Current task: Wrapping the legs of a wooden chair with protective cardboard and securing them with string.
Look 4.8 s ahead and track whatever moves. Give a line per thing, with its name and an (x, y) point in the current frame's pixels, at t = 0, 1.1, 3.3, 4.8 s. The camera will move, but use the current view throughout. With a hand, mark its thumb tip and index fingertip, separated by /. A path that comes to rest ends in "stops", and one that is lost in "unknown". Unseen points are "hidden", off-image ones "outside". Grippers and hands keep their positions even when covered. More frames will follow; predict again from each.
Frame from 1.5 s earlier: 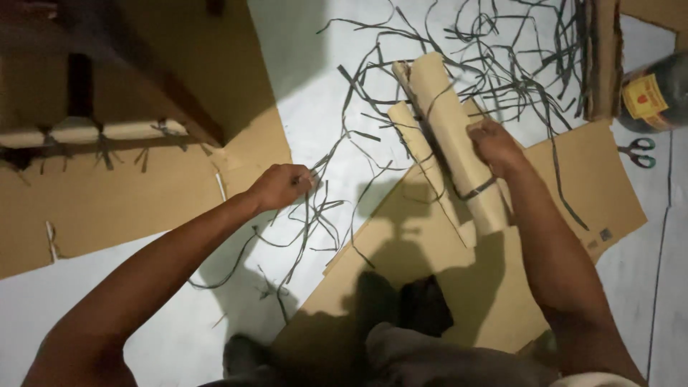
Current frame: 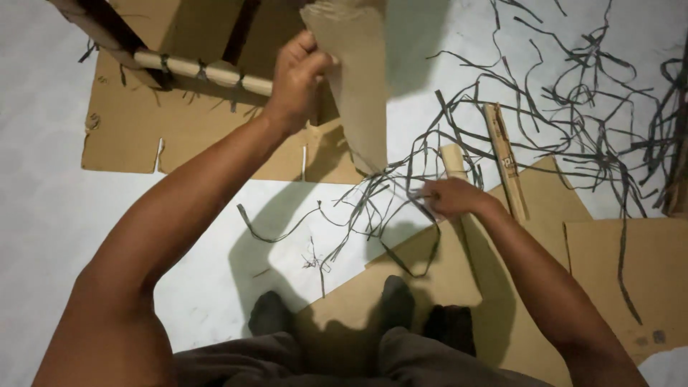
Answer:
wide folded cardboard piece: (356, 86) (329, 61) hidden (327, 68)
short dark raffia string: hidden hidden (381, 221) (327, 57)
left hand: (330, 65)/(343, 46) (338, 68)/(318, 49) unknown
right hand: (428, 200)/(421, 196) (354, 76)/(352, 66) (376, 215)/(379, 212) (328, 51)/(340, 30)

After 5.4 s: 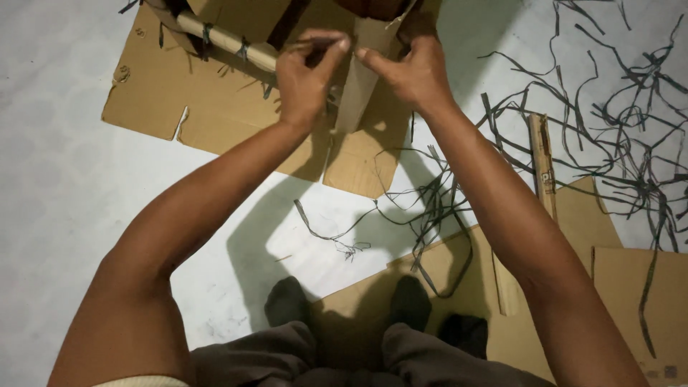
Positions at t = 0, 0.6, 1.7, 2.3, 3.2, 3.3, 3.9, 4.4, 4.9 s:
wide folded cardboard piece: (361, 73) (367, 76) (358, 89) stops
short dark raffia string: (320, 44) (358, 64) (375, 72) (374, 81) (381, 74) (377, 75) (378, 78) (376, 75) (377, 68)
left hand: (344, 47)/(344, 41) (367, 69)/(365, 62) (366, 73)/(373, 69) (370, 70)/(374, 66) (371, 74)/(373, 66) (369, 78)/(369, 69) (372, 89)/(363, 83) (347, 92)/(346, 86) (342, 96)/(351, 86)
right hand: (367, 55)/(387, 33) (398, 70)/(411, 50) (377, 102)/(372, 96) (380, 99)/(375, 101) (389, 86)/(384, 79) (386, 87)/(382, 85) (386, 87)/(382, 87) (409, 67)/(409, 65) (407, 67)/(410, 69)

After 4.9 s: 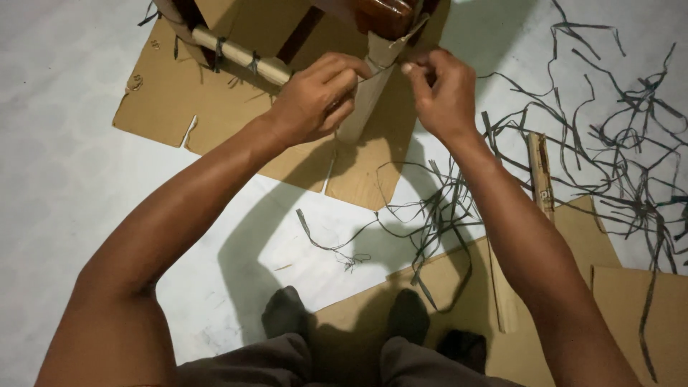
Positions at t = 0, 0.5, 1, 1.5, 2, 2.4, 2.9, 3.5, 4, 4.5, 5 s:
short dark raffia string: (382, 69) (378, 67) (388, 67) (387, 65) (386, 61) (385, 64) (383, 67) (382, 70) (385, 69) (378, 66) (382, 85)
left hand: (347, 95)/(357, 84) (367, 87)/(372, 81) (372, 78)/(389, 63) (377, 70)/(379, 62) (372, 70)/(375, 62) (371, 71)/(375, 61) (373, 75)/(378, 64) (373, 72)/(378, 64) (381, 74)/(380, 76) (366, 52)/(361, 59) (403, 130)/(395, 124)
right hand: (409, 69)/(412, 71) (386, 87)/(382, 74) (391, 83)/(390, 79) (394, 79)/(395, 74) (390, 81)/(389, 67) (390, 82)/(387, 73) (389, 83)/(389, 75) (391, 86)/(389, 77) (387, 87)/(384, 78) (390, 91)/(391, 92) (396, 150)/(396, 146)

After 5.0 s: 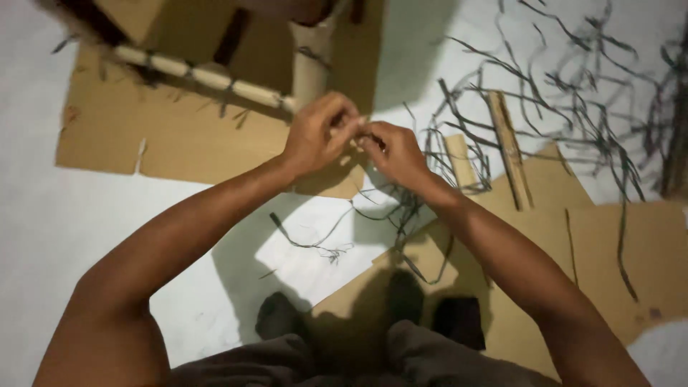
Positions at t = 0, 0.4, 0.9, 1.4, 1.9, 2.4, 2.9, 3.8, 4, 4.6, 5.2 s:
short dark raffia string: hidden hidden hidden (509, 155) (443, 154) (374, 149) (330, 105) (307, 81) (328, 96) (333, 99) (322, 91)
left hand: (364, 122)/(354, 117) (414, 202)/(417, 198) (399, 229)/(411, 204) (391, 237)/(403, 208) (423, 170)/(441, 145) (356, 150)/(353, 158) (299, 114)/(298, 122) (292, 91)/(294, 90) (318, 106)/(317, 101) (332, 107)/(329, 103) (323, 112)/(320, 98)
right hand: (362, 142)/(362, 137) (443, 185)/(440, 184) (521, 189)/(522, 188) (497, 162)/(498, 156) (448, 163)/(444, 165) (397, 153)/(396, 127) (393, 95)/(392, 100) (366, 75)/(366, 80) (351, 101)/(351, 97) (345, 103)/(342, 104) (329, 93)/(329, 92)

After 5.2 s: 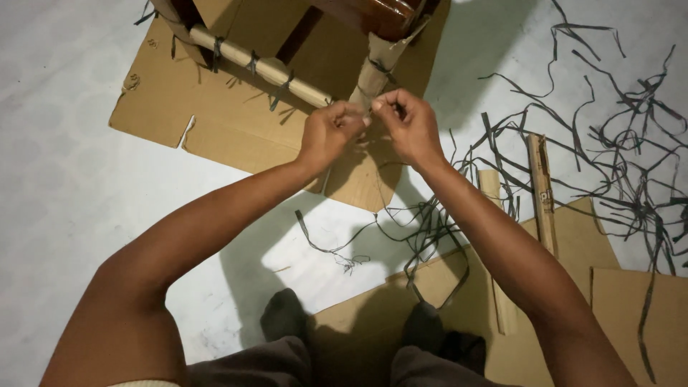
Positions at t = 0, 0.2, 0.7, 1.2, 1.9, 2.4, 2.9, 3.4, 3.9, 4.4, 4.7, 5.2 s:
left hand: (366, 124)/(364, 109) (368, 119)/(367, 116) (350, 90)/(361, 104) (366, 103)/(366, 100) (365, 113)/(357, 112) (358, 111)/(352, 114) (366, 117)/(357, 120) (358, 102)/(373, 99) (371, 104)/(366, 104) (371, 104)/(367, 100) (369, 103)/(367, 94) (372, 103)/(372, 94)
right hand: (376, 105)/(376, 105) (379, 112)/(373, 103) (377, 108)/(376, 106) (382, 107)/(380, 102) (391, 109)/(388, 103) (404, 95)/(409, 99) (379, 110)/(384, 109) (378, 109)/(378, 107) (386, 111)/(382, 112) (384, 106)/(387, 102) (377, 115)/(379, 104) (377, 106)/(378, 100)

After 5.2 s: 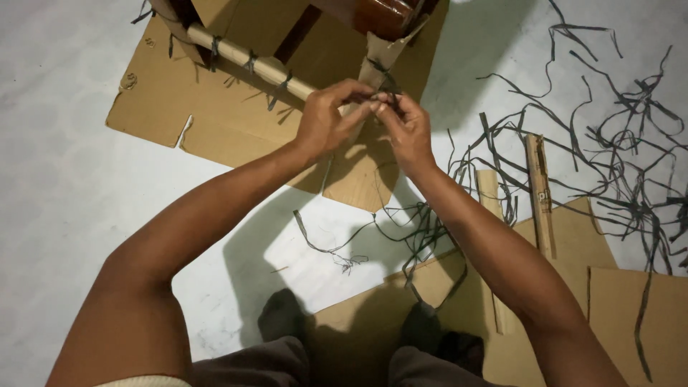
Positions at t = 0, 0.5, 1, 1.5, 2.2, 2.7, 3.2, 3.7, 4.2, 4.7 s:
short dark raffia string: (378, 98) (374, 94) (368, 100) (359, 105) stops
short dark raffia string: hidden hidden hidden hidden hidden hidden (554, 176) (546, 177) (536, 173) (436, 164)
left hand: (370, 102)/(370, 92) (371, 97)/(368, 98) (356, 85)/(355, 85) (376, 122)/(377, 119) (425, 196)/(431, 183) (411, 211)/(421, 187) (413, 214)/(423, 187) (412, 216)/(423, 188) (418, 210)/(426, 193) (440, 162)/(438, 159)
right hand: (375, 105)/(376, 98) (374, 109)/(376, 99) (379, 117)/(380, 112) (375, 141)/(375, 134) (476, 183)/(476, 178) (545, 179)/(549, 176) (545, 180)/(548, 174) (542, 183)/(541, 179) (533, 184)/(534, 175) (434, 187)/(428, 180)

